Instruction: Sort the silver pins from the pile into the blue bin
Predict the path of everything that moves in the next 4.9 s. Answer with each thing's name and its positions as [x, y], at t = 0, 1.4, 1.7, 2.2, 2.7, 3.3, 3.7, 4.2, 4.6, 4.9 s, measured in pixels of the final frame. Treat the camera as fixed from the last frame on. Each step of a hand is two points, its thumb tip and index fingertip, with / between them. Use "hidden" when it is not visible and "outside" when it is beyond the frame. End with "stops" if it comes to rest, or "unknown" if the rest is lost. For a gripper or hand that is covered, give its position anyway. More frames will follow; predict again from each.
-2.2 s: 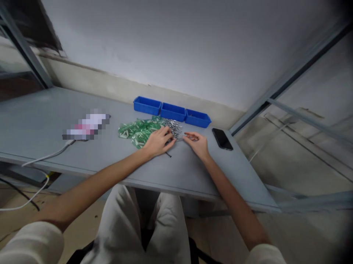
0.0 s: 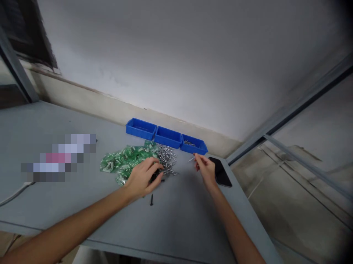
silver pin: hidden [173, 171] [174, 166] [170, 170] [179, 168] [198, 155] [199, 145] hidden hidden hidden
black screw: [152, 199] hidden hidden [158, 186] hidden hidden hidden hidden hidden hidden
left hand: [161, 173]/[163, 169] [170, 172]/[172, 167] [172, 168]/[174, 163] [171, 167]/[169, 167] [173, 172]/[172, 171] [177, 184]/[180, 182] [181, 196]/[176, 192] [175, 185]/[175, 184] [177, 187]/[172, 183] [176, 179]/[169, 179]
right hand: [197, 154]/[194, 154] [176, 172]/[173, 171] [176, 167]/[174, 166] [171, 170]/[171, 171] [181, 165]/[178, 167] [203, 154]/[197, 154] [202, 145]/[197, 147] [181, 178]/[180, 169] [179, 175]/[177, 173] [182, 175]/[181, 174]

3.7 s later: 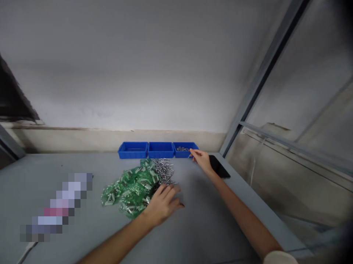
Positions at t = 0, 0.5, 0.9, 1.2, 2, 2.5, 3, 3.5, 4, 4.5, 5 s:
silver pin: hidden hidden hidden hidden [174, 179] [173, 183] [173, 184] [175, 181] [173, 179] [189, 162] hidden
left hand: [183, 205]/[179, 201] [176, 195]/[176, 194] [179, 197]/[174, 195] [175, 190]/[169, 191] [170, 186]/[171, 183] [173, 189]/[174, 185] [172, 189]/[174, 185] [171, 184]/[171, 181] [168, 182]/[170, 178] [171, 186]/[172, 185] [170, 187]/[171, 187]
right hand: [191, 149]/[189, 152] [181, 187]/[179, 178] [179, 184]/[177, 182] [181, 183]/[180, 182] [175, 183]/[171, 179] [174, 189]/[172, 188] [174, 186]/[171, 185] [174, 183]/[174, 182] [175, 178]/[174, 179] [191, 160]/[190, 159] [173, 189]/[170, 167]

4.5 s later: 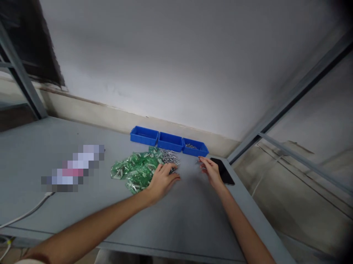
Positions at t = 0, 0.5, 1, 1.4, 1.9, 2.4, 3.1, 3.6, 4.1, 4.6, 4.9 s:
silver pin: hidden hidden hidden hidden hidden [185, 166] [180, 167] [175, 174] [179, 169] [191, 158] [197, 150]
left hand: [178, 177]/[179, 177] [177, 178]/[177, 178] [186, 193]/[183, 194] [185, 191]/[182, 192] [186, 194]/[182, 193] [182, 186]/[180, 186] [178, 174]/[176, 176] [174, 170]/[175, 173] [178, 174]/[179, 172] [182, 188]/[187, 189] [185, 193]/[185, 192]
right hand: [200, 158]/[199, 158] [178, 180]/[178, 160] [176, 173]/[175, 168] [179, 168]/[178, 167] [184, 162]/[182, 163] [186, 162]/[184, 159] [182, 167]/[178, 165] [177, 174]/[175, 174] [181, 167]/[179, 167] [195, 158]/[191, 156] [202, 147]/[200, 145]

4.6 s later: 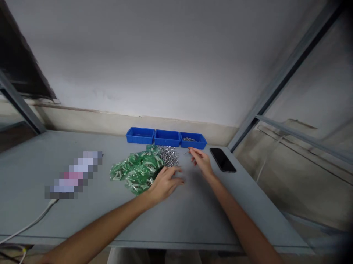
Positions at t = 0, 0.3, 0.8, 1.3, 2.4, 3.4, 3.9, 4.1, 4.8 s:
silver pin: [188, 151] [194, 142] hidden hidden hidden hidden hidden hidden hidden
left hand: [180, 182]/[185, 182] [183, 186]/[184, 185] [179, 179]/[176, 177] [175, 175]/[172, 176] [174, 168]/[175, 165] [171, 166]/[172, 165] [173, 169]/[175, 167] [172, 168]/[175, 166] [172, 166]/[173, 165]
right hand: [191, 150]/[188, 149] [197, 139]/[196, 138] [178, 171]/[177, 164] [181, 169]/[180, 168] [176, 165]/[177, 164] [173, 170]/[171, 172] [174, 172]/[174, 175] [176, 168]/[176, 169] [177, 165]/[177, 166]

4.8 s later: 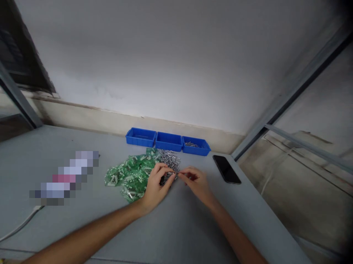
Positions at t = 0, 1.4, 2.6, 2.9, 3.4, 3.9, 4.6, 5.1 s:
silver pin: [176, 174] [197, 160] hidden hidden hidden hidden hidden hidden
left hand: [173, 175]/[175, 173] [184, 202]/[183, 199] [182, 195]/[182, 194] [179, 192]/[181, 191] [182, 191]/[183, 190] [181, 190]/[177, 187] [177, 183]/[175, 180] [173, 177]/[173, 174]
right hand: [178, 174]/[179, 175] [199, 157]/[198, 156] [193, 163]/[192, 161] [193, 164]/[191, 162] [191, 166]/[187, 164] [188, 171]/[187, 167] [176, 173]/[174, 169] [176, 172]/[175, 171]

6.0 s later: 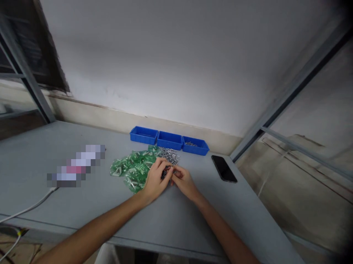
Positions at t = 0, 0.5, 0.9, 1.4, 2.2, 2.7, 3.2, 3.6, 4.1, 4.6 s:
silver pin: [172, 167] [173, 168] [172, 168] [176, 163] [186, 149] hidden hidden hidden hidden hidden
left hand: [171, 169]/[173, 168] [172, 169]/[173, 168] [171, 168]/[172, 167] [171, 168]/[172, 168] [174, 177]/[178, 177] [179, 185]/[176, 183] [175, 177]/[174, 178] stops
right hand: [168, 173]/[166, 171] [169, 173]/[168, 172] [169, 173]/[167, 172] [177, 163]/[174, 165] [187, 150]/[187, 148] [176, 166]/[175, 162] [177, 165]/[177, 163] [177, 168]/[177, 161] [179, 167]/[179, 165] [178, 167]/[178, 166]

